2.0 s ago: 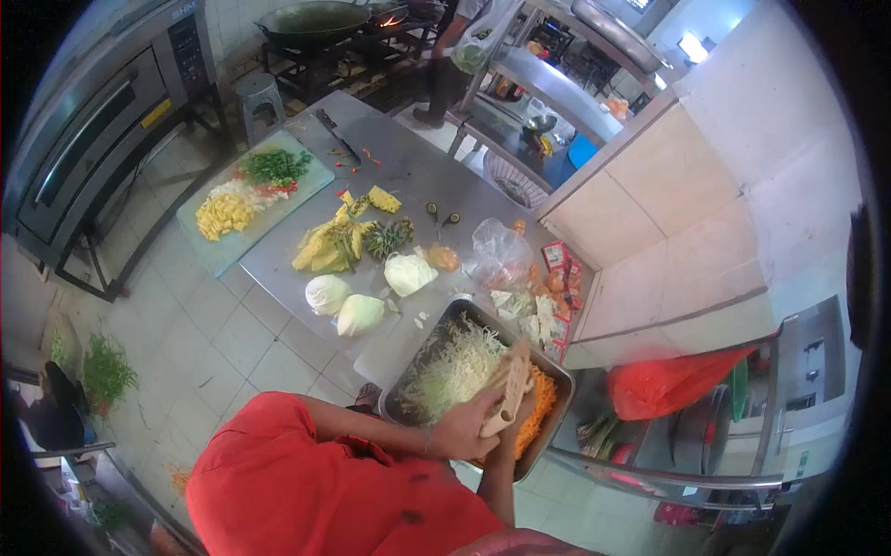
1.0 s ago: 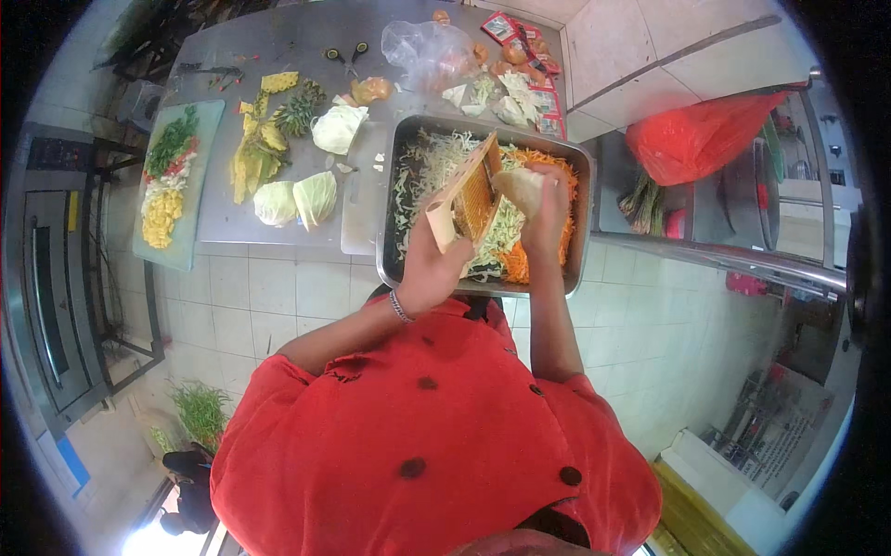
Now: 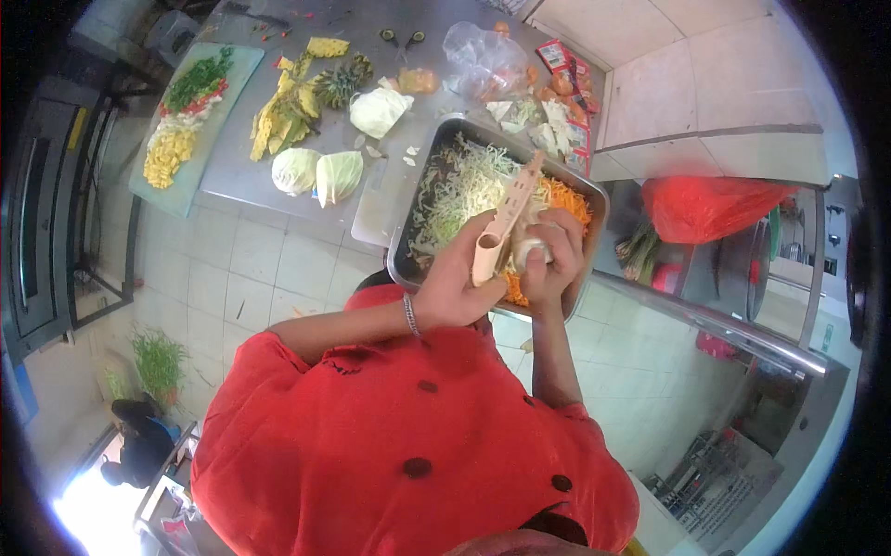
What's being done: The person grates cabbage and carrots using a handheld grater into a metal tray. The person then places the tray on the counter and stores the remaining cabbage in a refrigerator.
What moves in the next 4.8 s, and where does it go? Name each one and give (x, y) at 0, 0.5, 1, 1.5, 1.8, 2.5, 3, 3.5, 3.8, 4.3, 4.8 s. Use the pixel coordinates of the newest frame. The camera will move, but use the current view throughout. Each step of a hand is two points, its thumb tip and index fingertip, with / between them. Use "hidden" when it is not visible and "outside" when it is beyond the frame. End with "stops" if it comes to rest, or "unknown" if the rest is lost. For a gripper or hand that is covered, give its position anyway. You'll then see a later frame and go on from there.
wooden handheld grater: (510, 215) (527, 250) (527, 247) (518, 243) (521, 245) (526, 250) (515, 243) (533, 244) (534, 239) (512, 232) (519, 239)
cabbage wedge: (530, 247) (550, 250) (545, 249) (541, 247) (538, 250) (535, 252) (533, 253) hidden hidden hidden hidden
left hand: (506, 293)/(507, 226) (511, 308)/(514, 247) (516, 306)/(515, 245) (513, 298)/(509, 244) (516, 299)/(509, 248) (522, 303)/(513, 247) (520, 289)/(506, 240) (529, 302)/(521, 249) (532, 298)/(521, 244) (514, 287)/(505, 234) (521, 288)/(510, 235)
right hand: (535, 241)/(535, 227) (560, 242)/(558, 230) (561, 227)/(570, 219) (543, 240)/(548, 237) (552, 245)/(555, 239) (555, 224)/(553, 224) (549, 228)/(546, 229) (552, 229)/(548, 231) (554, 228)/(555, 223) (547, 208)/(550, 201) (543, 221)/(545, 217)

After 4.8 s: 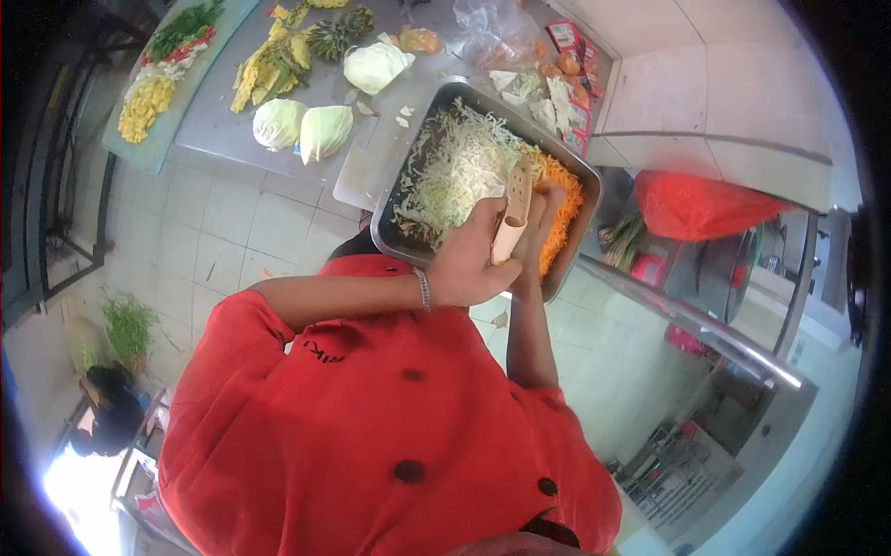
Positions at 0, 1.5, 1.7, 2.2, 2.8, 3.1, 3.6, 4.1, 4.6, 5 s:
wooden handheld grater: (515, 206) (530, 210) (524, 187) (548, 202) (537, 223) (536, 227) (527, 196) (538, 205) (541, 218) (527, 194)
left hand: (513, 257)/(505, 200) (490, 280)/(505, 221) (504, 264)/(504, 202) (531, 276)/(532, 218) (514, 293)/(518, 232) (513, 287)/(516, 229) (517, 281)/(512, 222) (521, 277)/(522, 221) (521, 281)/(519, 224) (521, 266)/(515, 212)
right hand: (536, 189)/(538, 186) (571, 168)/(577, 162) (555, 169)/(553, 160) (578, 166)/(574, 158) (566, 181)/(564, 173) (560, 193)/(558, 184) (553, 192)/(549, 185) (562, 181)/(551, 178) (560, 183)/(552, 180) (549, 181)/(539, 177)

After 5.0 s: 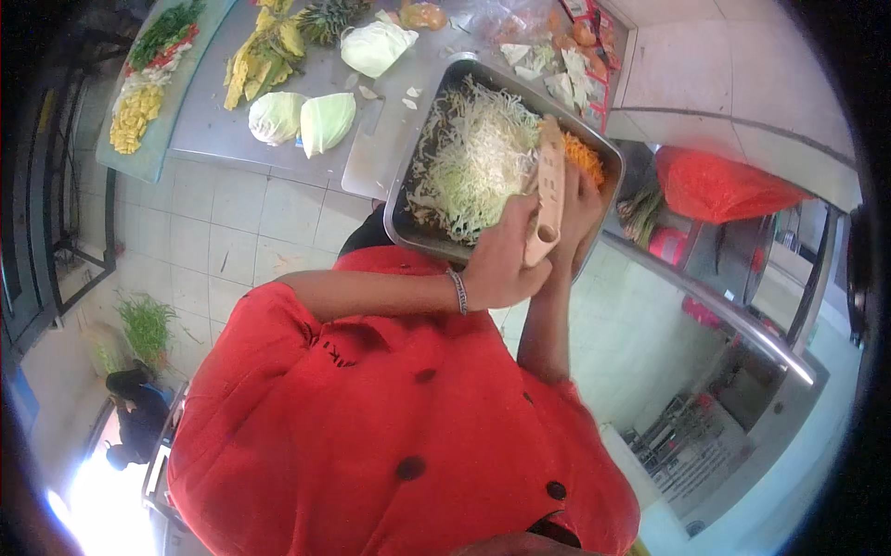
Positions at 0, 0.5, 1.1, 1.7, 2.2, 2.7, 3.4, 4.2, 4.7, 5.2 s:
wooden handheld grater: (548, 188) (548, 193) (539, 158) (558, 186) (550, 175) (542, 173) (544, 185) (539, 200) (540, 207) (517, 188)
left hand: (542, 263)/(536, 207) (536, 264)/(532, 207) (538, 224)/(527, 170) (543, 254)/(541, 197) (542, 247)/(537, 194) (537, 254)/(533, 190) (526, 259)/(521, 203) (521, 284)/(522, 226) (515, 296)/(519, 237) (483, 244)/(496, 181)
right hand: (569, 169)/(559, 164) (576, 149)/(556, 153) (573, 142)/(550, 130) (582, 141)/(575, 126) (573, 155)/(567, 145) (561, 164)/(557, 150) (559, 163)/(555, 148) (559, 183)/(557, 168) (561, 175)/(564, 166) (579, 151)/(567, 139)

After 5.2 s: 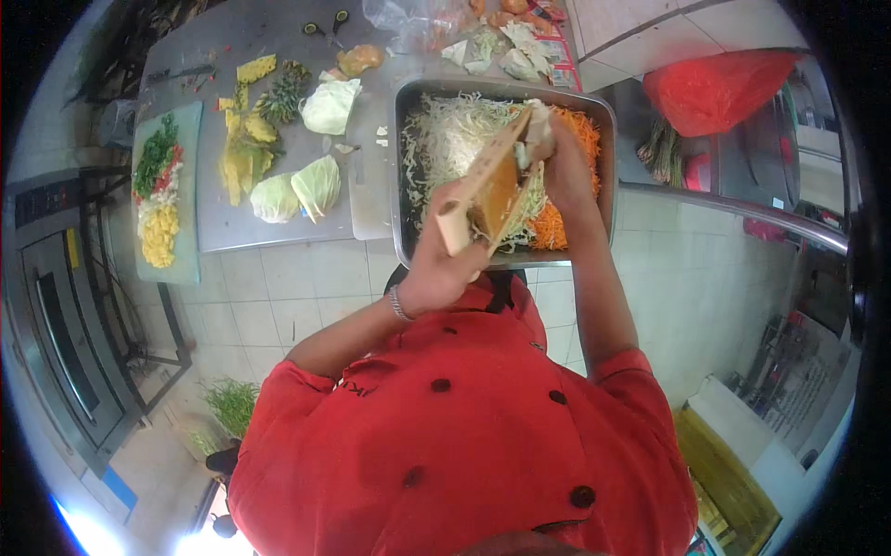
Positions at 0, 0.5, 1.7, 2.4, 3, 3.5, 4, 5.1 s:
wooden handheld grater: (494, 183) (486, 190) (531, 190) (527, 179) (525, 176) (528, 169) (527, 170) (557, 207)
left hand: (483, 248)/(472, 185) (471, 249)/(464, 183) (544, 257)/(518, 203) (546, 258)/(520, 204) (547, 251)/(520, 199) (551, 244)/(523, 192) (551, 251)/(521, 196) (562, 274)/(535, 219)
right hand: (553, 118)/(539, 111) (534, 130)/(555, 104) (547, 134)/(543, 137) (545, 147)/(541, 158) (540, 146)/(554, 157) (542, 145)/(553, 154) (548, 141)/(559, 147) (552, 144)/(556, 146)

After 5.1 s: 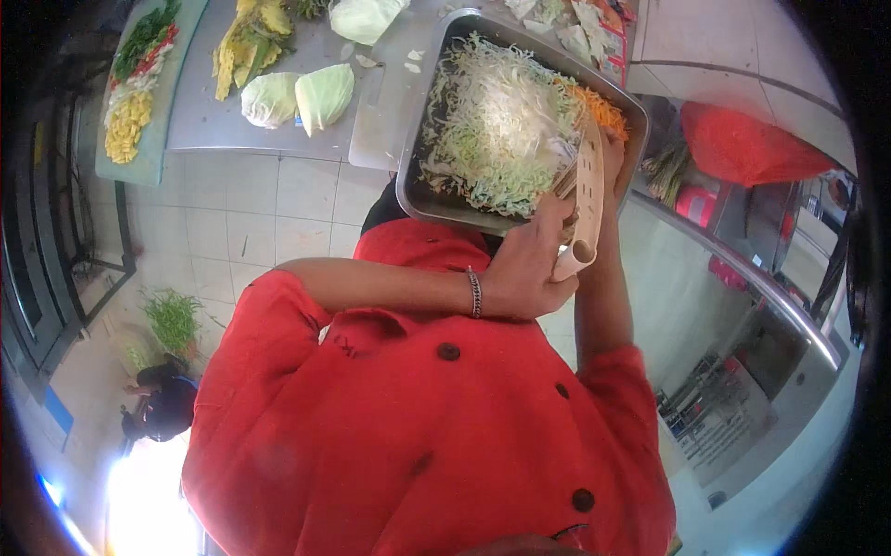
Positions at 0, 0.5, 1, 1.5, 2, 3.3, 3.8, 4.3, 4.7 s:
wooden handheld grater: (586, 195) (580, 188) (509, 112) (555, 64) (285, 97) (457, 16) (573, 86) (535, 85) (497, 99)
cabbage wedge: hidden hidden (552, 86) (582, 25) hidden hidden hidden hidden hidden
cabbage wedge: (366, 15) (366, 15) (366, 15) (366, 15) hidden (530, 135) (575, 172) (597, 173) (604, 140)
left hand: (570, 262)/(561, 199) (563, 262)/(564, 197) (485, 150)/(502, 92) (524, 129)/(528, 43) (217, 268)/(201, 182) (393, 71)/(372, 15) (482, 99)/(517, 62) (412, 114)/(454, 52) (449, 143)/(445, 79)
right hand: (582, 127)/(584, 131) (585, 119)/(584, 123) (545, 84)/(549, 67) (611, 28)/(595, 15) (569, 35)/(573, 22) (534, 137)/(544, 100) (557, 192)/(575, 160) (605, 181)/(595, 140) (579, 152)/(615, 110)

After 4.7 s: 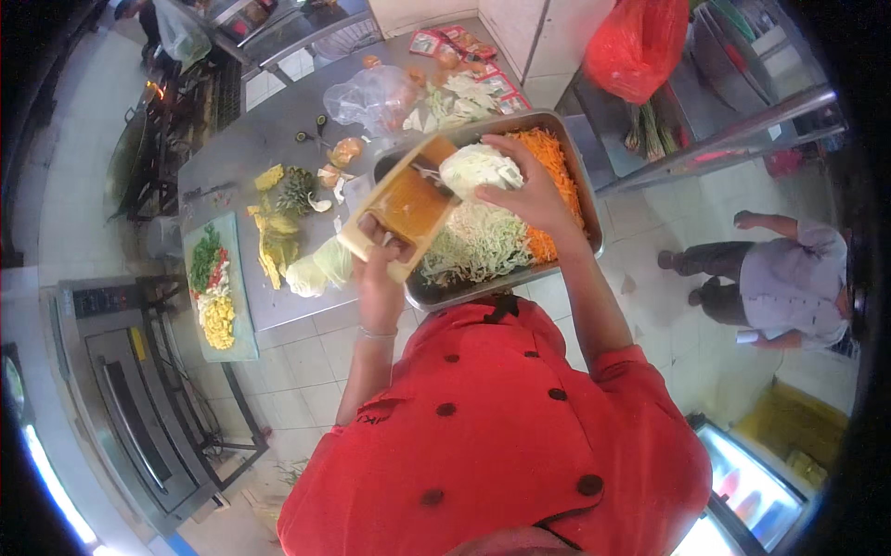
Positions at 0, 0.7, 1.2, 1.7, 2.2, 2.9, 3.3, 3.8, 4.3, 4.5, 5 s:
wooden handheld grater: (406, 203) (444, 214) (452, 221) (459, 234) (473, 240) (469, 242) (459, 238) (461, 231) (460, 222) (463, 219) (464, 214)
cabbage wedge: (479, 171) (489, 165) (497, 186) (501, 220) (517, 197) (509, 208) (494, 214) (491, 210) (486, 207) (497, 187) (529, 157)
left hand: (390, 249)/(374, 213) (444, 269)/(420, 217) (460, 276)/(442, 226) (475, 280)/(459, 227) (481, 283)/(469, 233) (480, 280)/(462, 229) (475, 278)/(455, 227) (482, 264)/(457, 214) (480, 250)/(451, 209) (486, 251)/(460, 209) (469, 250)/(449, 208)
right hand: (479, 192)/(486, 142) (474, 184)/(490, 152) (486, 201)/(501, 171) (502, 223)/(513, 196) (512, 211)/(523, 187) (504, 226)/(517, 194) (497, 217)/(503, 192) (497, 208)/(501, 186) (495, 202)/(502, 180) (497, 176)/(503, 158) (523, 146)/(526, 139)

